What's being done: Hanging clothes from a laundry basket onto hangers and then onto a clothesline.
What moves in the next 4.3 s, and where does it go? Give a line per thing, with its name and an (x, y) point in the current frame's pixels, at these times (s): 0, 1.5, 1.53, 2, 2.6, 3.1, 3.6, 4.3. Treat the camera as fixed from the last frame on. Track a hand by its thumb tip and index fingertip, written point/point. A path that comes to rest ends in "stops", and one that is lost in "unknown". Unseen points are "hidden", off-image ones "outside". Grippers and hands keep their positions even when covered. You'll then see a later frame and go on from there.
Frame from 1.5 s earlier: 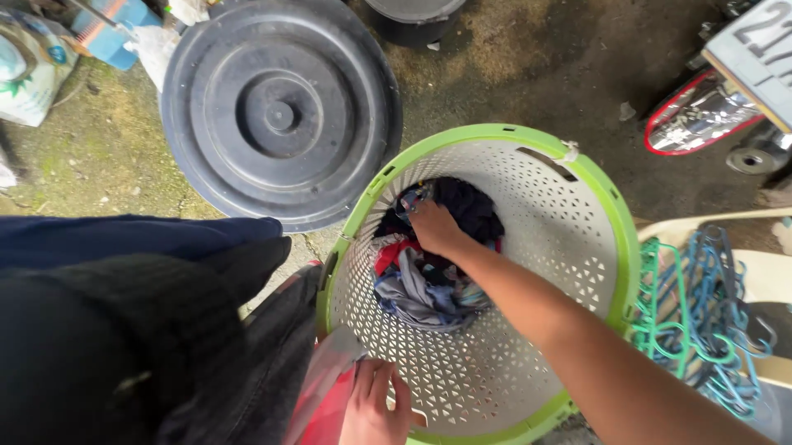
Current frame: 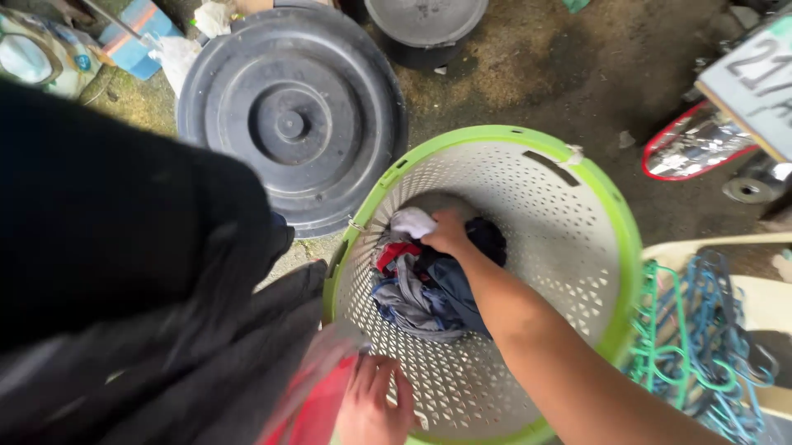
white T-shirt: (413, 222) outside outside outside hidden hidden outside hidden
left hand: (397, 371)/(395, 362) outside outside outside/(579, 413) outside outside outside/(397, 414) outside

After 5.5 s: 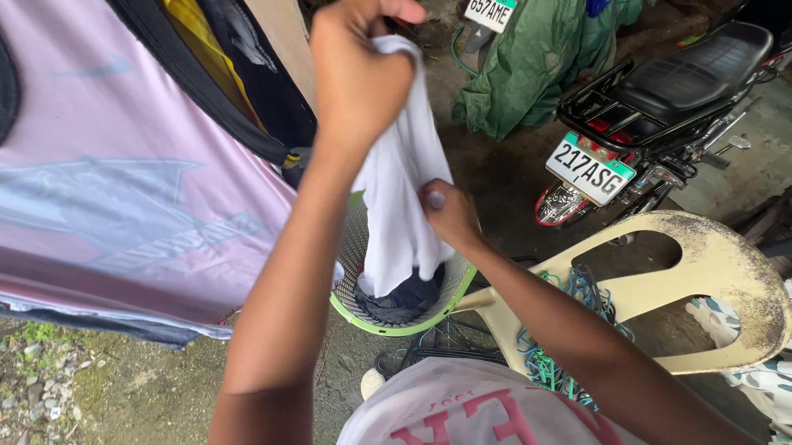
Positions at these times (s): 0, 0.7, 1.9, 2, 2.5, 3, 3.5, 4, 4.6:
white T-shirt: (402, 185) (419, 154) (442, 242) (443, 252) (486, 292) (516, 272) (524, 263) (509, 257) (435, 280)
dark gray plastic hanger: hidden hidden hidden hidden hidden (589, 318) (619, 291) (582, 270) (486, 218)
left hand: (396, 55)/(412, 26) (313, 155)/(323, 135) (346, 226)/(374, 198) (359, 230)/(386, 202) (507, 326)/(534, 294) (520, 298)/(534, 271) (529, 285)/(544, 264) (470, 236)/(485, 218) (407, 238)/(425, 198)
right hand: (422, 204)/(424, 190) (537, 136)/(512, 93) (543, 264)/(528, 228) (534, 285)/(527, 249) (555, 333)/(552, 320) (583, 366)/(589, 372) (642, 342)/(650, 336) (686, 307)/(703, 305) (566, 212)/(578, 198)

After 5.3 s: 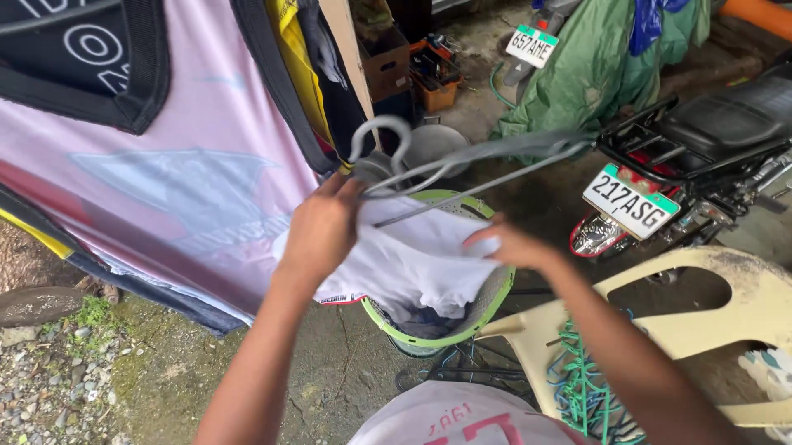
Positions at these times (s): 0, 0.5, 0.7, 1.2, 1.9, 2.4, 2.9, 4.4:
white T-shirt: (415, 257) (430, 248) (429, 245) (442, 183) (465, 191) (455, 192) (355, 208) (266, 161)
dark gray plastic hanger: (427, 173) (427, 194) (427, 183) (446, 59) (523, 37) (481, 35) (246, 97) outside
left hand: (357, 206)/(364, 186) (363, 224)/(377, 198) (366, 209)/(380, 181) (331, 214)/(288, 190) (360, 275)/(350, 283) (330, 298)/(321, 296) (164, 228)/(73, 201) outside
right hand: (486, 258)/(467, 238) (545, 175)/(511, 164) (526, 155)/(504, 135) (568, 46)/(572, 24) (659, 43)/(666, 15) (615, 34)/(616, 9) (371, 22)/outside outside

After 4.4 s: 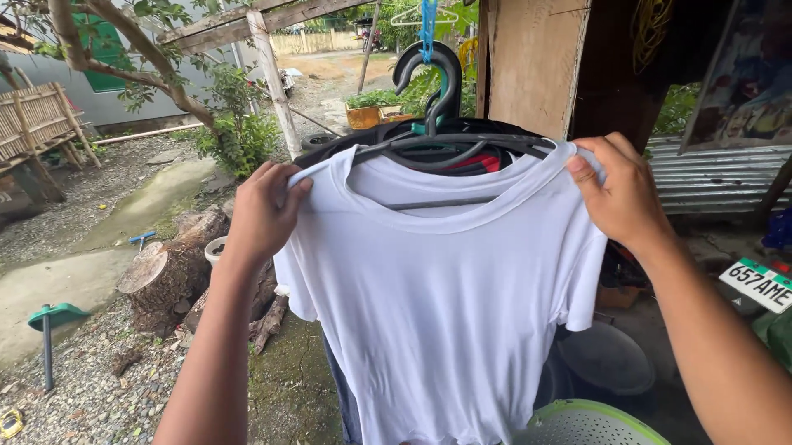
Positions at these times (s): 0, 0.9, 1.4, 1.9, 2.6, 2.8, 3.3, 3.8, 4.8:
white T-shirt: (439, 303) (449, 306) (448, 304) (424, 308) (416, 320) (402, 313) (365, 349) stops
gray-blue garment: hidden hidden hidden hidden hidden hidden outside outside (631, 443)
left hand: (307, 183)/(298, 173) (357, 405)/(362, 392) (338, 398)/(346, 406) (309, 422)/(310, 431) outside outside/(316, 443) outside outside outside
right hand: (570, 160)/(576, 144) (533, 385)/(545, 378) (546, 416)/(548, 422) (549, 435)/(554, 443) outside outside outside outside outside

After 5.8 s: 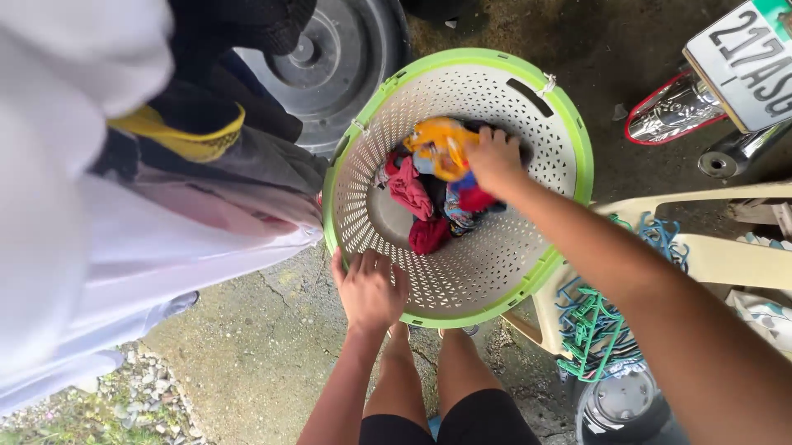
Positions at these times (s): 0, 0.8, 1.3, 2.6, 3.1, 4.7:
red shirt: (428, 235) (422, 255) (395, 396) hidden hidden hidden
orange patterned garment: (443, 145) (427, 208) stops
left hand: (395, 267)/(389, 269) (387, 278)/(381, 276) (381, 309)/(350, 258) (344, 292)/(332, 227) (387, 316)/(361, 255) (69, 150)/(89, 137)
right hand: (467, 166)/(469, 140) (429, 248)/(426, 243) (447, 281)/(452, 267) unknown

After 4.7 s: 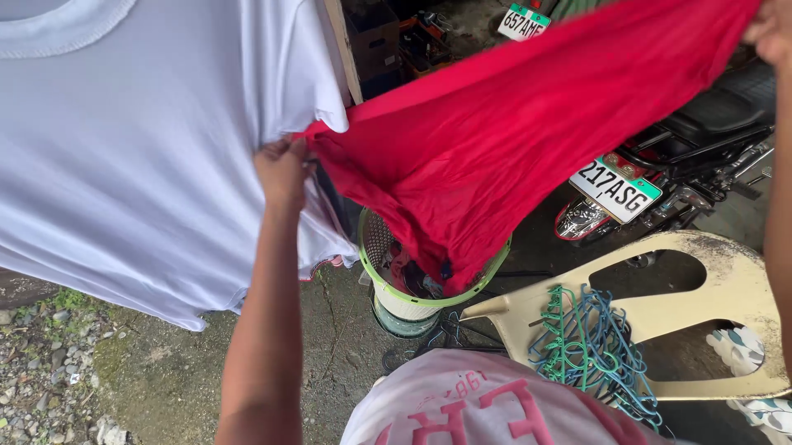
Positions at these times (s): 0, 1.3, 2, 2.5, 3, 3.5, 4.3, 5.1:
red shirt: (507, 142) (431, 133) (445, 188) (472, 168) (438, 250) (430, 246) (473, 251) (430, 227)
left hand: (304, 141)/(309, 138) (466, 21)/(467, 26) (385, 204)/(373, 167) (432, 251)/(428, 257) (435, 166)/(434, 180) (415, 172)/(420, 175) (460, 247)/(456, 221) (368, 214)/(378, 212)
right hand: outside (420, 272)/(426, 260) (476, 125)/(457, 128) (537, 5)/(526, 21) (466, 232)/(481, 236) (471, 227)/(469, 218) (470, 196)/(465, 189) (515, 215)/(500, 177)

